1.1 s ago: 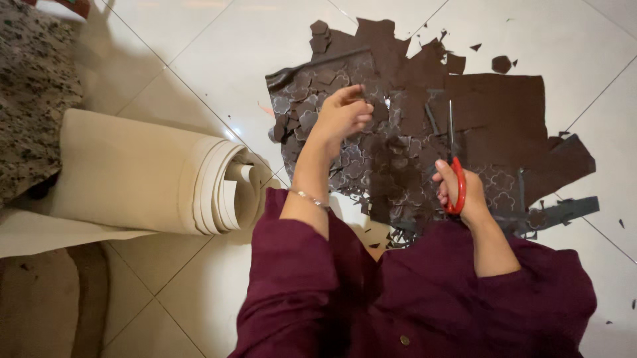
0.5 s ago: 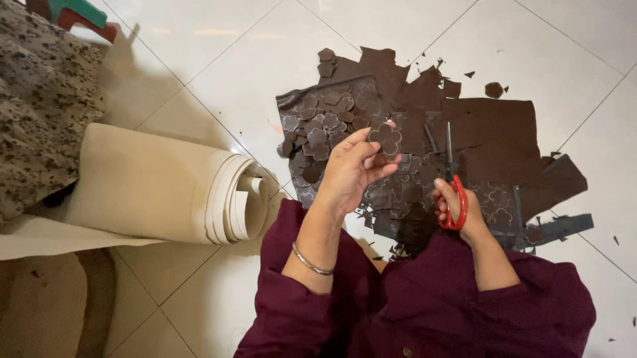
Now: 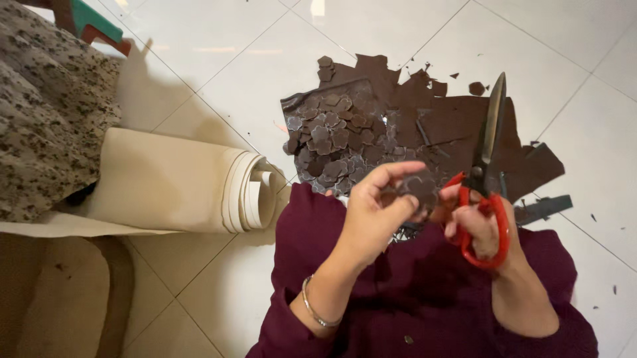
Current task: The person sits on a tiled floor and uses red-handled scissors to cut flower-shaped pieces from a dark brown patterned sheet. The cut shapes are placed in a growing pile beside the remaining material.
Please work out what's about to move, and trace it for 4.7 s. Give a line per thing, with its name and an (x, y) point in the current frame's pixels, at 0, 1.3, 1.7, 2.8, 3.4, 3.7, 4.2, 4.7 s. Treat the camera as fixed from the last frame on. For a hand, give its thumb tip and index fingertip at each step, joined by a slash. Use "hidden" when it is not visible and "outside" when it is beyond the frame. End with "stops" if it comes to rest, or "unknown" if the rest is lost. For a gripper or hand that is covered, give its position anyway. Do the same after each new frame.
red-handled scissors: (480, 179) (431, 254) (431, 252) (429, 250) (427, 251) (427, 252) (427, 251) (436, 248)
small brown flower piece: (419, 192) (396, 222) (394, 221) (382, 216) (392, 214) stops
left hand: (413, 201)/(418, 169) (410, 226)/(396, 194) (408, 223)/(392, 192) (391, 222)/(380, 183) (401, 225)/(381, 180) (401, 227)/(383, 186) (398, 224)/(383, 184) (394, 222)/(382, 198)
right hand: (457, 207)/(447, 197) (448, 308)/(405, 261) (465, 303)/(425, 280) (439, 296)/(400, 243) (447, 296)/(401, 258) (456, 300)/(408, 272) (460, 296)/(426, 282) (460, 296)/(410, 252)

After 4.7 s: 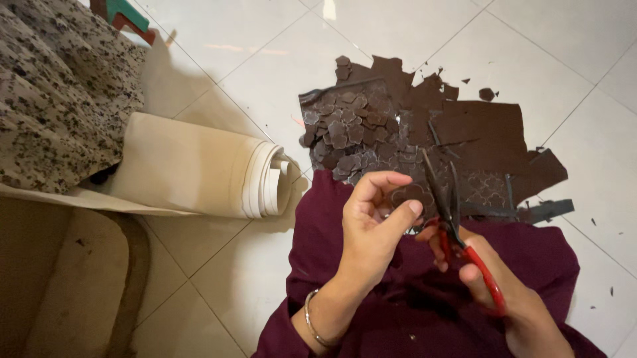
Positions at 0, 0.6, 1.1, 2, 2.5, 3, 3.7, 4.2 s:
red-handled scissors: (452, 233) (451, 240) (453, 242) (464, 246) (466, 244) (464, 248) (469, 249) (474, 251)
small brown flower piece: (412, 199) (419, 201) (422, 204) (420, 205) (424, 207) stops
left hand: (417, 205)/(407, 182) (425, 209)/(412, 177) (426, 211)/(417, 177) (422, 210)/(410, 186) (427, 216)/(423, 190) (428, 220)/(418, 190) (430, 219)/(420, 188) (432, 218)/(423, 186)
right hand: (477, 272)/(424, 240) (480, 279)/(421, 250) (491, 279)/(445, 272) (500, 280)/(466, 278) (500, 285)/(435, 249) (500, 285)/(442, 265) (510, 285)/(465, 277) (520, 292)/(475, 279)

